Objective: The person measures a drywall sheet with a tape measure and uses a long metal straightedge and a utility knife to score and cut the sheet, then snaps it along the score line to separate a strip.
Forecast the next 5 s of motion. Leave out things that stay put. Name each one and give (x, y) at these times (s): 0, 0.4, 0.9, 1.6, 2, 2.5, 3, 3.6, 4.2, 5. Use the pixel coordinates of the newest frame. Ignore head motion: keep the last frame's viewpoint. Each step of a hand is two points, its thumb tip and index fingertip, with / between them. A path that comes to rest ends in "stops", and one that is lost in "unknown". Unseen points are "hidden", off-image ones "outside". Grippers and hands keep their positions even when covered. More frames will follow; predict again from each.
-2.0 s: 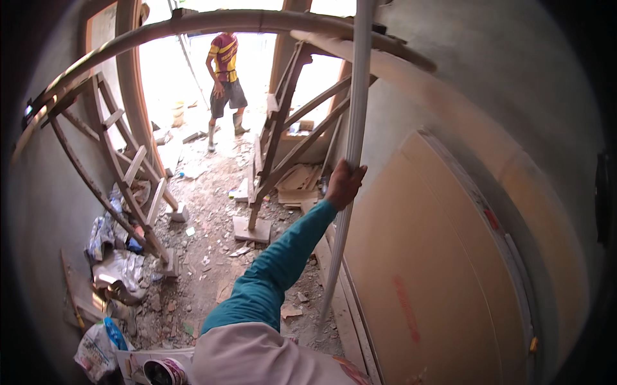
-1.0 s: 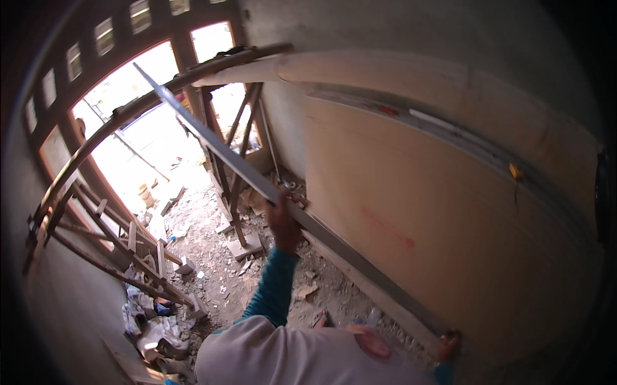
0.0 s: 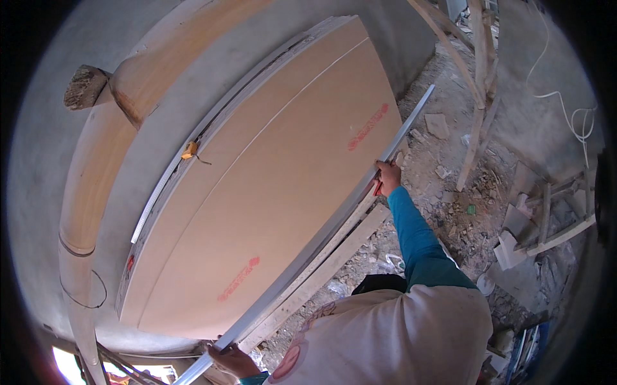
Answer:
long silver metal straightedge: (301, 263) (295, 285) (266, 268) (215, 261) (215, 250) (208, 242) (217, 225) (248, 196) (250, 191) (249, 188)
red utility knife: (379, 186) hidden hidden hidden hidden (301, 139) (296, 149) (289, 162) stops
left hand: (207, 349)/(207, 340) (248, 332)/(250, 329) (237, 291)/(243, 289) (197, 280)/(198, 283) (195, 274)/(199, 280) (193, 277)/(195, 276) (187, 264)/(188, 268) (190, 293)/(189, 292) stops
right hand: (377, 160)/(381, 161) (387, 150)/(383, 151) (326, 156)/(332, 150) (290, 152)/(295, 149) (288, 154)/(294, 148) (290, 133)/(298, 122) (303, 135)/(307, 128) (277, 163)/(283, 161) (278, 163)/(285, 161) (279, 159)/(287, 164)

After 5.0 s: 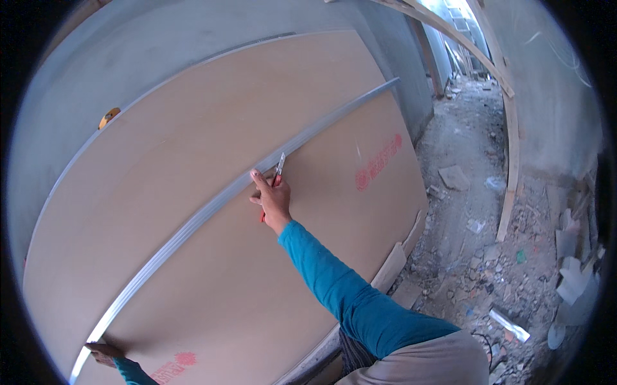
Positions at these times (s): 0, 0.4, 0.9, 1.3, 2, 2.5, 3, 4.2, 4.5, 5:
long silver metal straightedge: (198, 221) (194, 222) (202, 226) (146, 267) (138, 278) (179, 232) (193, 226) (164, 252) (162, 257) (201, 218)
red utility knife: (277, 179) (274, 179) (280, 180) (286, 190) (304, 177) (286, 172) (291, 176) (296, 168) (294, 170) (290, 169)
left hand: (86, 343)/(92, 342) (83, 343)/(87, 343) (92, 343)/(94, 343) (84, 327)/(88, 334) (87, 330)/(93, 333) (95, 331)/(84, 334) (84, 334)/(90, 333) (93, 326)/(94, 338) (146, 293)/(119, 309) (160, 264)/(121, 289)
right hand: (254, 172)/(266, 186) (252, 171)/(262, 184) (258, 172)/(268, 184) (275, 173)/(283, 166) (288, 154)/(296, 153) (265, 160)/(275, 162) (269, 166)/(276, 171) (276, 159)/(279, 163) (276, 160)/(278, 166) (270, 163)/(276, 168)

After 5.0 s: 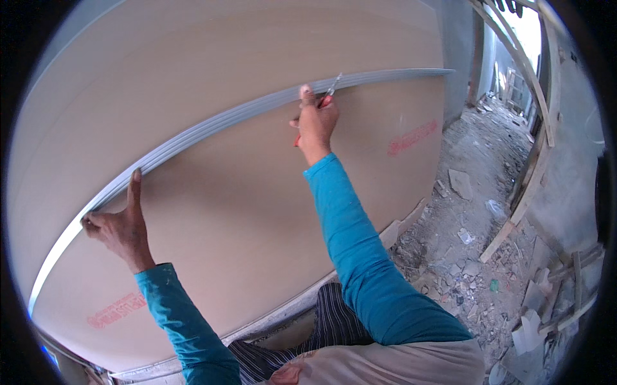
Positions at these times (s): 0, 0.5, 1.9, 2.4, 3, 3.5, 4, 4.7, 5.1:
long silver metal straightedge: (207, 128) (209, 129) (285, 165) (338, 174) (334, 172) (340, 178) (293, 149) (263, 139) (257, 160)
red utility knife: (325, 101) (327, 103) (374, 147) (475, 142) (454, 75) (471, 154) (417, 335) (449, 361) (456, 356)
left hand: (140, 179)/(86, 209) (142, 179)/(90, 212) (154, 203)/(109, 220) (135, 225)/(100, 238) (136, 224)/(113, 232) (150, 233)/(128, 242) (140, 214)/(121, 217) (153, 188)/(109, 222) (170, 207)/(120, 207)
right hand: (306, 87)/(308, 96) (308, 90)/(310, 100) (355, 142)/(363, 151) (475, 135)/(472, 139) (453, 72)/(452, 75) (470, 148)/(467, 155) (421, 327)/(421, 326) (445, 364)/(444, 363) (457, 348)/(452, 350)

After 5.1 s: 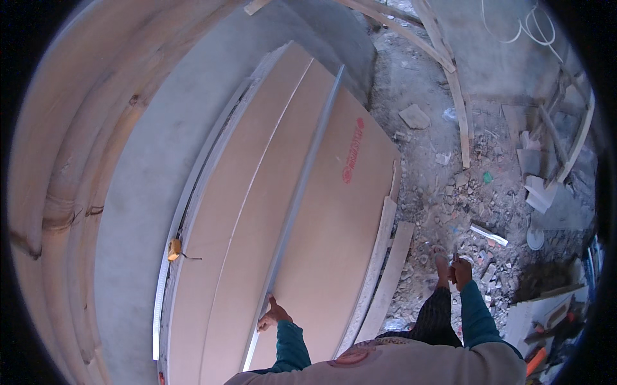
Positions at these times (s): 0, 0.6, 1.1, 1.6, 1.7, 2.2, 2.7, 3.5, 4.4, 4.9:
long silver metal straightedge: (283, 245) (266, 286) (277, 266) (274, 271) (271, 275) (274, 274) (267, 285) (265, 291) (261, 289) (266, 286)
red utility knife: (454, 267) (345, 251) (162, 248) (166, 253) (181, 255) (276, 260) (293, 283) (299, 301) (296, 302) (302, 296)
yellow tape measure: (174, 249) (174, 249) (168, 257) (170, 251) (164, 255) (260, 253) (280, 280) (274, 299) (267, 300) (284, 294)
left hand: (267, 300)/(247, 323) (270, 295)/(249, 321) (266, 294)/(258, 324) (269, 291)/(259, 325) (268, 292)/(257, 325) (269, 293)/(254, 311) (258, 300)/(253, 299) (252, 304)/(254, 304) (246, 308)/(250, 306) (242, 307)/(249, 305)
right hand: (451, 262)/(450, 264) (342, 256)/(342, 252) (166, 272)/(162, 251) (167, 258)/(166, 246) (165, 256)/(166, 243) (254, 257)/(257, 257) (271, 290)/(276, 285) (274, 305)/(271, 296) (271, 307)/(265, 295) (285, 302)/(280, 295)

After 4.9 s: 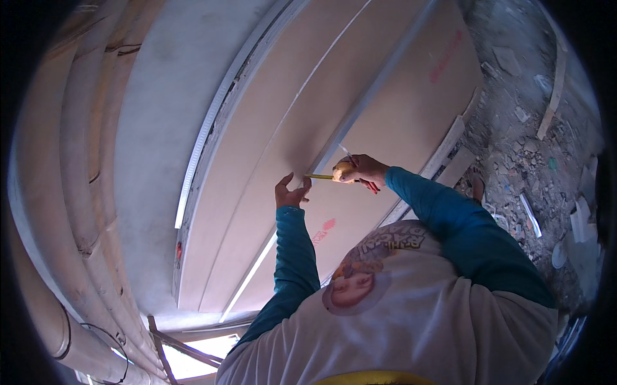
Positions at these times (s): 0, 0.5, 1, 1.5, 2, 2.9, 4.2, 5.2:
long silver metal straightedge: (323, 159) (319, 161) (333, 142) (338, 131) (360, 114) (394, 110) (409, 102) (381, 133)
red utility knife: (363, 179) (401, 188) (405, 206) (409, 195) hidden hidden hidden hidden
yellow tape measure: (343, 171) (384, 184) (395, 204) (405, 199) (511, 71) outside outside (522, 18)
left hand: (291, 176)/(299, 175) (289, 176)/(298, 179) (299, 187)/(285, 178) (279, 180)/(297, 189) (279, 200)/(284, 203) (296, 198)/(287, 199) (289, 207)/(281, 214) (298, 196)/(296, 198)
right hand: (344, 180)/(340, 170) (385, 188)/(378, 183) (389, 205)/(388, 205) (403, 198)/(401, 202) (507, 72)/(508, 74) outside outside (525, 16)/(522, 9)

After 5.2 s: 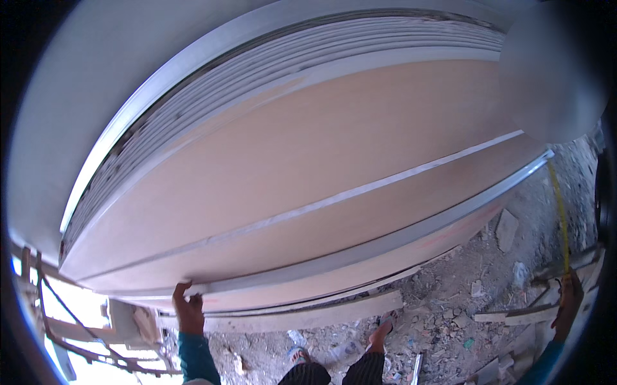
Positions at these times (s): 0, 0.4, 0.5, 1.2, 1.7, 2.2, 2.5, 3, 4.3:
long silver metal straightedge: (323, 266) (298, 265) (288, 271) (296, 252) (284, 243) (323, 241) (323, 240) (306, 254) (348, 215)
red utility knife: hidden hidden (486, 28) outside (393, 295) (316, 278) (313, 277) (313, 275) (400, 333)
yellow tape measure: (567, 279) (551, 88) (426, 21) (237, 48) stops
left hand: (189, 286)/(187, 284) (192, 283)/(191, 286) (193, 281)/(193, 284) (195, 290)/(186, 276) (180, 274)/(180, 272) (191, 279)/(185, 272) (190, 283)/(191, 275) (205, 293)/(192, 288) (192, 272)/(187, 287)
right hand: (571, 283)/(576, 271) (540, 124)/(537, 85) (438, 41)/(433, 18) outside (382, 288)/(386, 292) (300, 275)/(327, 269) (296, 275)/(323, 269) (296, 274)/(325, 256) (398, 328)/(399, 329)

